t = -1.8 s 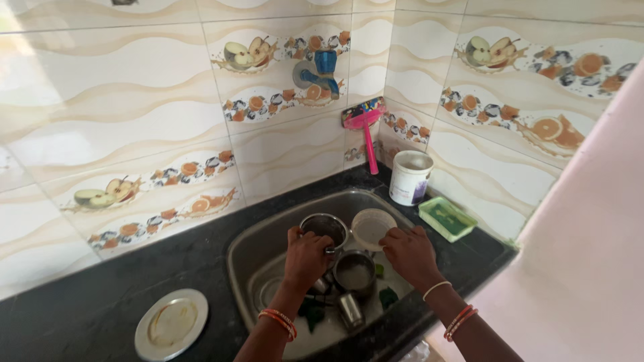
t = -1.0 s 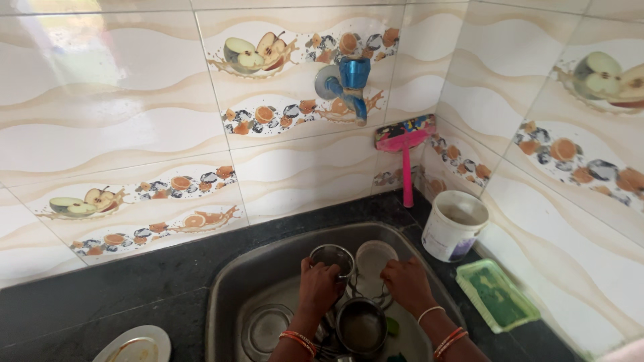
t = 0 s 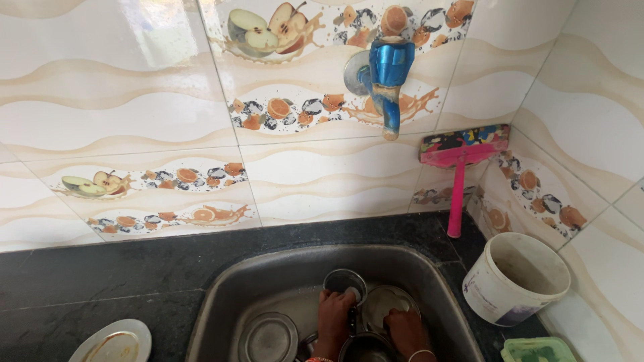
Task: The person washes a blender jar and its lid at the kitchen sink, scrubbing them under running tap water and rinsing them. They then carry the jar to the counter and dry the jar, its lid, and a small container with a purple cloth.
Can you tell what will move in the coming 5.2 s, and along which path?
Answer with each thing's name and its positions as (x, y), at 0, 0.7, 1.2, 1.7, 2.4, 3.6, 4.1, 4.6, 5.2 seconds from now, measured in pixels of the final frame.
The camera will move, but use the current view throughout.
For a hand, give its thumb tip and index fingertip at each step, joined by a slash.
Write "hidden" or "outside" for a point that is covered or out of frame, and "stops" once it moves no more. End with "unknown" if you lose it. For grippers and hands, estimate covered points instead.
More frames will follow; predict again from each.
steel blender jar: (344, 287) (346, 301) (351, 322) stops
translucent round plastic lid: (385, 308) (392, 309) (398, 325) stops
black-handled steel spoon: hidden hidden (369, 323) (351, 289) (364, 245) (379, 196) stops
blue tap knob: (391, 62) (391, 62) (391, 62) (388, 48) (391, 52) (386, 59) stops
left hand: (350, 306)/(352, 303) (351, 322)/(357, 312) (364, 323)/(364, 319) (361, 292)/(357, 285) (373, 221)/(367, 212) (387, 173)/(390, 163) stops
right hand: (393, 322)/(391, 326) (396, 326)/(388, 315) (417, 190)/(412, 175) (363, 54)/(381, 13) (366, 60)/(369, 43) (363, 63)/(376, 41) (358, 64)/(378, 46) (366, 61)/(371, 45) (357, 61)/(368, 54)

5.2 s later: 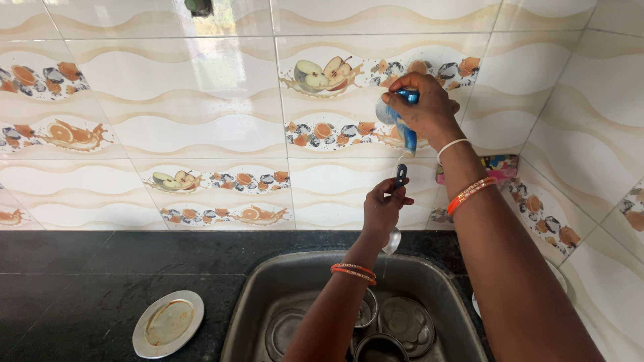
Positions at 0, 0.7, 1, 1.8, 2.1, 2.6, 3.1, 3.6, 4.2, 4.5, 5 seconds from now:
black-handled steel spoon: (395, 208) (393, 208) (394, 209) (393, 208) (394, 209) (396, 207) (401, 212) (399, 218) (396, 221) (391, 242) (367, 236)
blue tap knob: (406, 100) (409, 101) (409, 101) (407, 101) (409, 102) (415, 98) (415, 99) (415, 99) (421, 102) stops
left hand: (403, 188)/(406, 181) (400, 187)/(404, 179) (400, 188)/(404, 180) (400, 186)/(403, 180) (402, 187)/(404, 181) (404, 186)/(406, 179) (408, 193)/(411, 186) (406, 199)/(415, 190) (403, 213)/(408, 190) (402, 217)/(404, 205) (347, 212)/(340, 209)
right hand: (386, 100)/(395, 96) (394, 102)/(393, 93) (391, 102)/(400, 96) (392, 105)/(402, 90) (390, 101)/(404, 89) (398, 98)/(403, 90) (396, 97)/(403, 90) (392, 91)/(408, 83) (401, 197)/(394, 195) (411, 192)/(398, 210) (385, 251)/(376, 240)

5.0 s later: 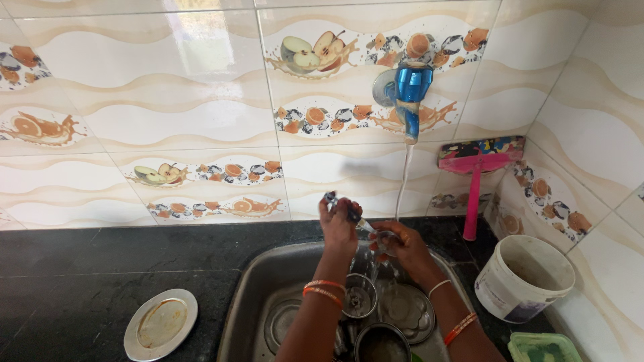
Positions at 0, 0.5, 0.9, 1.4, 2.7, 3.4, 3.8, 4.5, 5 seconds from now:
translucent round plastic lid: (404, 305) (404, 305) (404, 305) (404, 305) (404, 305) (404, 305) (405, 298) (379, 274) (369, 246)
black-handled steel spoon: (363, 223) (365, 255) (385, 267) (384, 263) (379, 259) (275, 251) (245, 241) (247, 234) (247, 234)
left hand: (342, 200)/(335, 197) (343, 257)/(350, 264) (383, 277)/(387, 284) (394, 286)/(384, 267) (386, 272)/(380, 255) (291, 263)/(263, 254) (269, 239)/(236, 241) (279, 248)/(271, 236) (353, 238)/(377, 244)
right hand: (382, 238)/(373, 227) (384, 229)/(386, 228) (386, 221)/(397, 240) (381, 223)/(381, 231) (398, 256)/(386, 260) (411, 326)/(412, 335) (411, 321)/(409, 320) (399, 272)/(395, 271) (366, 276)/(362, 267)

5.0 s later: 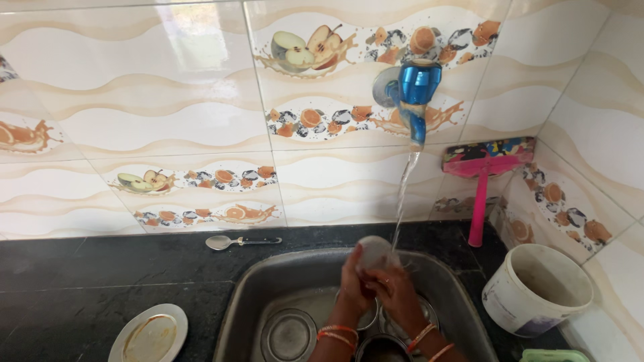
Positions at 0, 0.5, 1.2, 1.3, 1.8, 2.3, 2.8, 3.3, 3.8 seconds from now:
translucent round plastic lid: (374, 256) (387, 257) (407, 261) (406, 261) (389, 267) (402, 279) (397, 279) stops
left hand: (357, 244)/(381, 249) (360, 244)/(391, 252) (380, 254)/(391, 254) (384, 253)/(386, 243) (371, 251)/(395, 252) (373, 262)/(412, 265) (409, 278)/(388, 252) (356, 268)/(394, 265) (364, 262)/(398, 264)
right hand: (369, 283)/(366, 274) (397, 285)/(384, 277) (437, 252)/(419, 255) (434, 250)/(416, 252) (394, 246)/(390, 244) (378, 243)/(397, 240) (385, 245)/(392, 244) (386, 239)/(379, 238) (385, 263)/(376, 253)

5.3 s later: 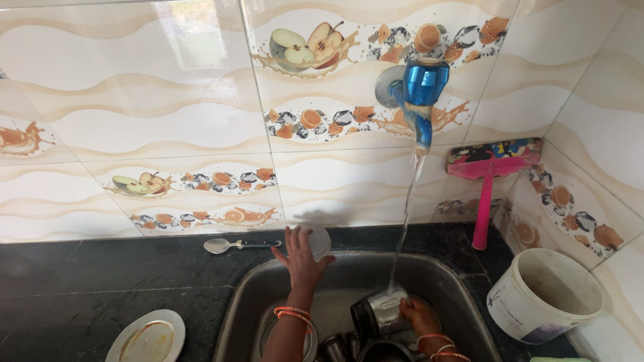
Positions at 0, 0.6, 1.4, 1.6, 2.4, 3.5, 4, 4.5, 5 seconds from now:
steel blender jar: (381, 313) (396, 282) (367, 258) (381, 252) (377, 257) (387, 276) (386, 272) (380, 263) (374, 258)
left hand: (333, 260)/(310, 231) (385, 271)/(366, 243) (327, 250)/(359, 252) (338, 246)/(369, 253) (334, 247)/(364, 250) (349, 268)/(383, 273) (356, 266)/(387, 269) (336, 256)/(372, 259) (326, 252)/(361, 253)
right hand: (399, 297)/(398, 301) (422, 260)/(405, 267) (378, 290)/(378, 278) (372, 274)/(382, 268) (373, 285)/(374, 274) (378, 223)/(384, 237) (389, 253)/(385, 251) (387, 295)/(388, 288) (367, 293)/(372, 290)

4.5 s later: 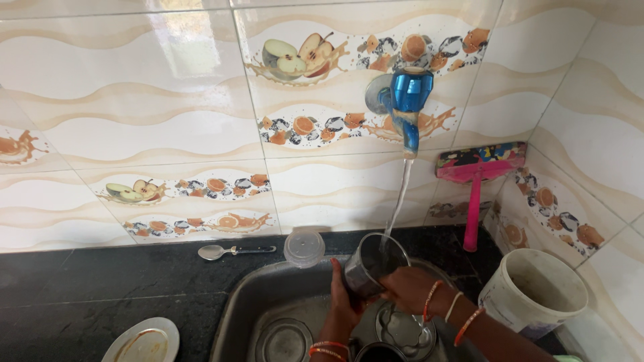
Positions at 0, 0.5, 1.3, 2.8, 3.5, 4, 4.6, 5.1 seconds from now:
steel blender jar: (374, 265) (368, 261) (374, 267) (390, 270) (383, 263) (383, 270) (385, 268) (384, 256)
left hand: (331, 260)/(366, 262) (322, 256)/(356, 257) (328, 260)/(362, 262) (352, 269)/(389, 273) (344, 255)/(378, 254) (348, 250)/(377, 247) stops
right hand: (382, 296)/(383, 289) (363, 295)/(368, 292) (361, 299)/(368, 295) (395, 98)/(406, 72) (393, 243)/(382, 240) (384, 289)/(374, 282) (391, 289)/(395, 285) (379, 278)/(369, 253)

